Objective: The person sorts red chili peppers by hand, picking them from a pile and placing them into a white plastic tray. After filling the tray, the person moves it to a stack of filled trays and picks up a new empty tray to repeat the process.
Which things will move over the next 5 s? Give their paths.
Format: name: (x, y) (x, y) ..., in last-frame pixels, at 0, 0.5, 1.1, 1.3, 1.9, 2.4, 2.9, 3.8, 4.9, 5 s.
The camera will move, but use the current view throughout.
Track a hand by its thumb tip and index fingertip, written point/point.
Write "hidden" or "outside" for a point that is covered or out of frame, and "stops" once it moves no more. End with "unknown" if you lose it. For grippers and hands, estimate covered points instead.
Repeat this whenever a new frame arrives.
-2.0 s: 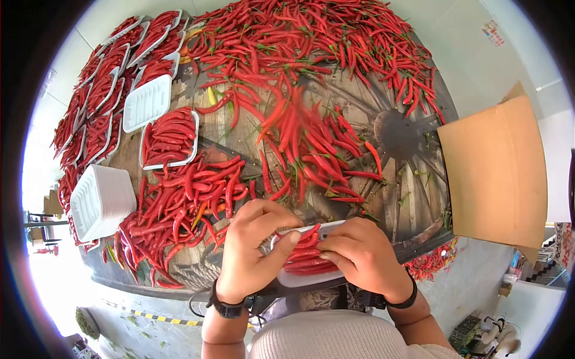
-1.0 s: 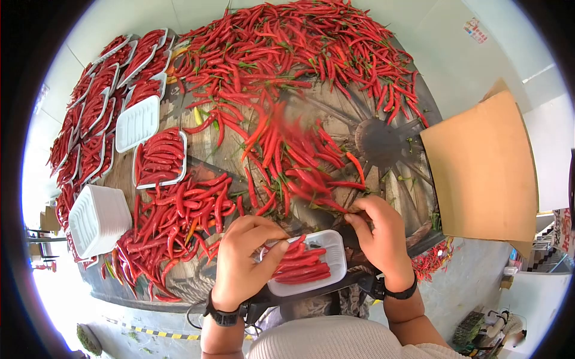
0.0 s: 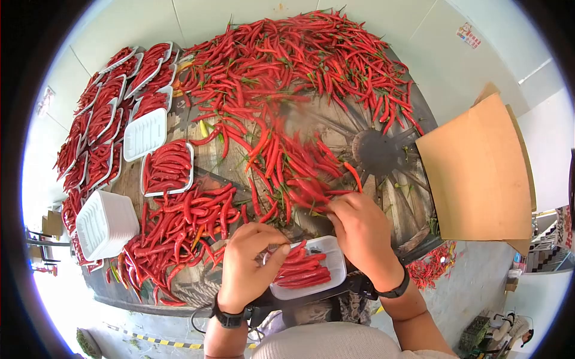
slender red chili pepper: (319, 209) (316, 208) (295, 248) (293, 246) (312, 257) (316, 244) (317, 240) hidden hidden hidden
red chili pepper: (340, 192) (340, 192) (340, 192) (340, 192) (340, 192) (340, 192) (340, 192) (353, 192) (287, 260) (287, 262)
left hand: (285, 250)/(282, 241) (290, 255)/(286, 247) (292, 258)/(284, 245) (290, 257)/(284, 245) (299, 264)/(295, 256) (302, 259)/(297, 253) (304, 259)/(298, 255) (281, 245)/(275, 238) (302, 269)/(296, 257) (303, 271)/(297, 259)
right hand: (334, 216)/(334, 209) (340, 217)/(336, 201) (304, 253)/(305, 235) (311, 250)/(319, 240) (329, 250)/(325, 248) (324, 232)/(335, 236) (327, 221)/(336, 230) (385, 186)/(383, 195) (304, 244)/(297, 254) (307, 245)/(299, 254)

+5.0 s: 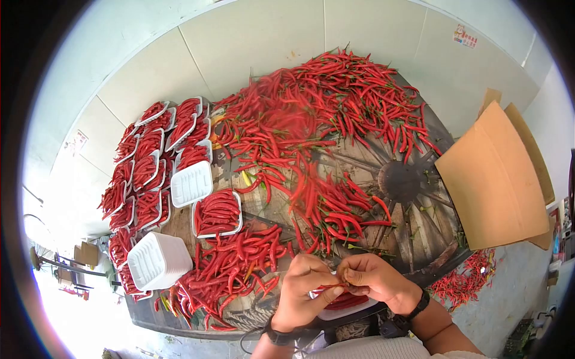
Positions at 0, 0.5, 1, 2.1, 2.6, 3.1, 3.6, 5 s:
red chili pepper: hidden (373, 225) (363, 222) (330, 281) (336, 290) (322, 280) hidden hidden
long red chili pepper: hidden hidden hidden hidden hidden (337, 237) (339, 237) (322, 267)
left hand: (342, 291)/(337, 282) (268, 264)/(261, 260) (287, 262)/(277, 258) (331, 289)/(325, 278) (339, 297)/(337, 285) (327, 283)/(321, 275) (271, 264)/(263, 255) (329, 279)/(315, 267)
right hand: (344, 270)/(338, 278) (423, 207)/(425, 205) (357, 230)/(363, 222) (331, 283)/(340, 274) (345, 284)/(346, 288) (369, 262)/(365, 266) (365, 241)/(359, 229) (353, 264)/(356, 256)

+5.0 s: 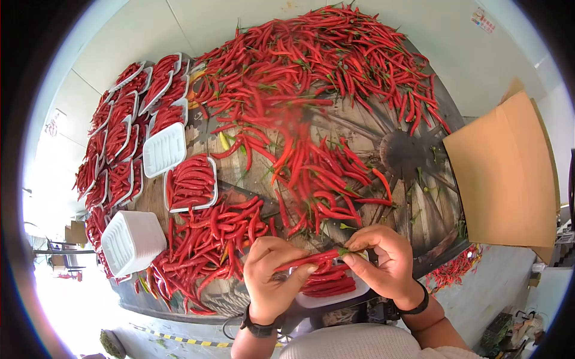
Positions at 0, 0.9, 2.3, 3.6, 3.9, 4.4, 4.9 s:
long red chili pepper: (310, 259) (308, 265) (318, 278) hidden hidden hidden hidden
orange-red chili pepper: hidden hidden hidden (310, 273) (295, 270) (294, 273) (296, 279)
left hand: (317, 269)/(301, 254) (316, 273)/(302, 257) (299, 261)/(289, 249) (310, 264)/(302, 253) (309, 281)/(299, 265) (311, 285)/(305, 269) (309, 293)/(310, 281)
right hand: (347, 254)/(351, 244) (351, 257)/(355, 239) (345, 290)/(339, 282) (309, 294)/(314, 277) (321, 279)/(327, 262) (325, 284)/(335, 273) (324, 295)/(324, 290)

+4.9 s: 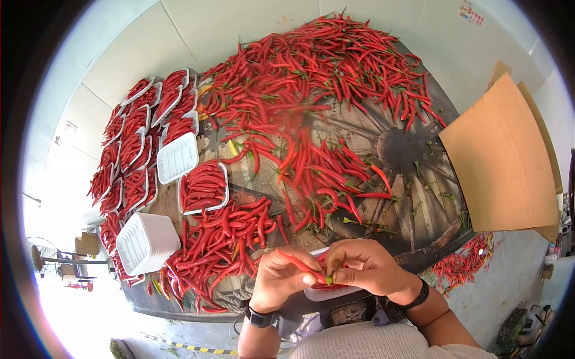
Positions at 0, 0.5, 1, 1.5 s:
orange-red chili pepper: (301, 266) (216, 231) hidden hidden
left hand: (314, 278)/(315, 268) (212, 242)/(219, 223) (253, 246)/(259, 224) (260, 245)/(265, 228)
right hand: (328, 280)/(328, 277) (461, 179)/(466, 168) (341, 213)/(337, 197) (337, 198)/(339, 188)

